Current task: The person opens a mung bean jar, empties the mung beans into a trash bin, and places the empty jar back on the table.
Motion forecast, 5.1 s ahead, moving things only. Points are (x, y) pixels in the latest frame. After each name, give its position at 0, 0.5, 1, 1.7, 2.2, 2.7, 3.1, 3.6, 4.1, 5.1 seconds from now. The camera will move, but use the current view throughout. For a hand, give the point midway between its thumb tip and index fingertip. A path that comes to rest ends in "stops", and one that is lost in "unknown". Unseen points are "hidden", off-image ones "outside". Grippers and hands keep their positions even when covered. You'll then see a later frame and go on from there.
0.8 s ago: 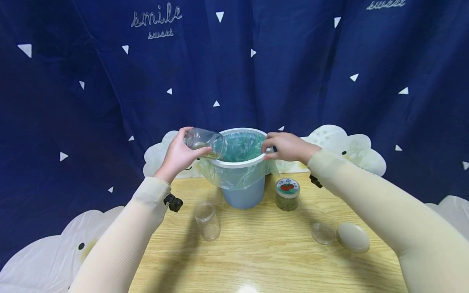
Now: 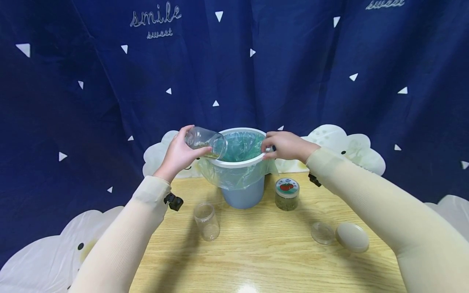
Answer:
clear wide-mouth plastic jar: (207, 142) (208, 141) (212, 140) (217, 140) (221, 140) (225, 143) (224, 140) (222, 137) (221, 137) (218, 139)
left hand: (204, 136) (207, 133) (212, 131) (220, 131) (227, 135) (230, 142) (230, 140) (227, 134) (221, 126) (212, 131)

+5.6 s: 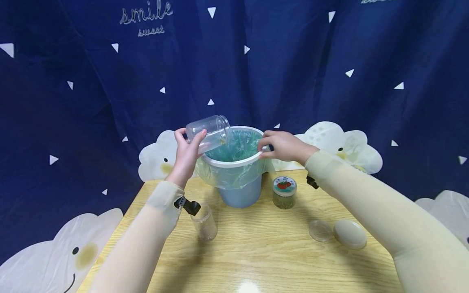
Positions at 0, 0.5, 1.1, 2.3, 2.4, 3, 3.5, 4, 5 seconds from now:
clear wide-mouth plastic jar: (209, 134) (203, 139) (206, 144) (209, 168) (209, 171) (217, 194) (231, 207) (232, 217) (232, 227)
left hand: (199, 130) (193, 136) (201, 139) (203, 166) (206, 169) (224, 195) (235, 210) (236, 221) (236, 228)

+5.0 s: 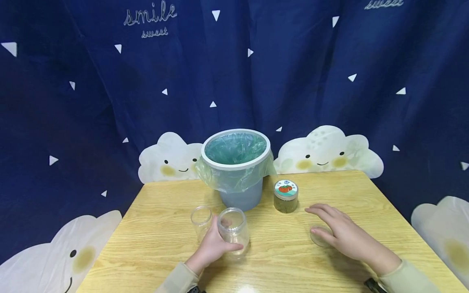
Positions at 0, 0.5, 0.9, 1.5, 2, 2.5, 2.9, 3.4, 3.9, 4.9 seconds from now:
left hand: (237, 232) (238, 234) (238, 235) (237, 238) (236, 237) (233, 235) (229, 234) (235, 222) (257, 211) (275, 211)
right hand: (308, 219) (311, 222) (312, 223) (313, 226) (313, 229) (313, 230) (312, 232) (310, 223) (302, 204) (287, 188)

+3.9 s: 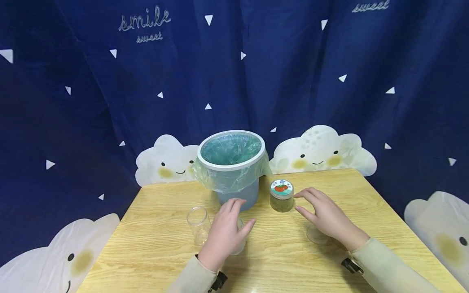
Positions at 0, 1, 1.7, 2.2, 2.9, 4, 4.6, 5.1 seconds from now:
jar filled with mung beans: (281, 199) (281, 199) (280, 198) (280, 198) (283, 194) (281, 198) (279, 212) (275, 227)
jar lid with orange fruit picture: (281, 188) (281, 188) (280, 187) (279, 187) (283, 182) (284, 185) (284, 200) (280, 216)
left hand: (252, 210) (271, 210) (276, 211) (275, 212) (272, 204) (273, 202) (273, 216) (279, 228)
right hand: (297, 202) (282, 187) (279, 187) (278, 187) (281, 182) (278, 185) (277, 200) (273, 216)

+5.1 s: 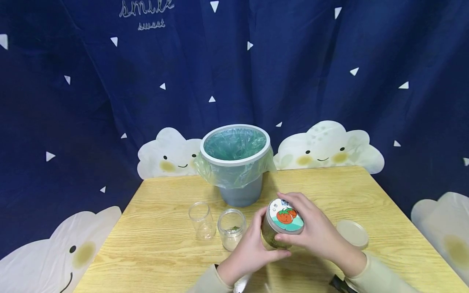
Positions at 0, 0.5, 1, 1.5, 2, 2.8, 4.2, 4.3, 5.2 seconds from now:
jar filled with mung beans: (280, 227) (277, 234) (273, 241) (274, 251) (274, 260) stops
jar lid with orange fruit picture: (286, 216) (282, 225) (280, 230) (282, 242) (283, 250) (282, 247) (282, 246) (282, 246) (282, 251)
left hand: (284, 227) (282, 234) (279, 241) (281, 251) (281, 260) (280, 256) stops
right hand: (278, 214) (273, 224) (272, 232) (271, 243) (272, 253) (278, 248) (274, 245) (273, 245) (282, 252)

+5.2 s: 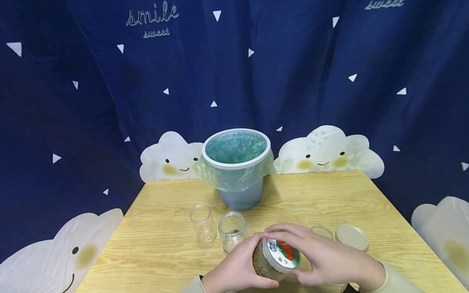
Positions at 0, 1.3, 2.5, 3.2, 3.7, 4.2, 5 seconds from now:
right hand: (282, 253) (275, 243) (284, 259) (275, 249) (277, 256) (279, 259) (284, 264)

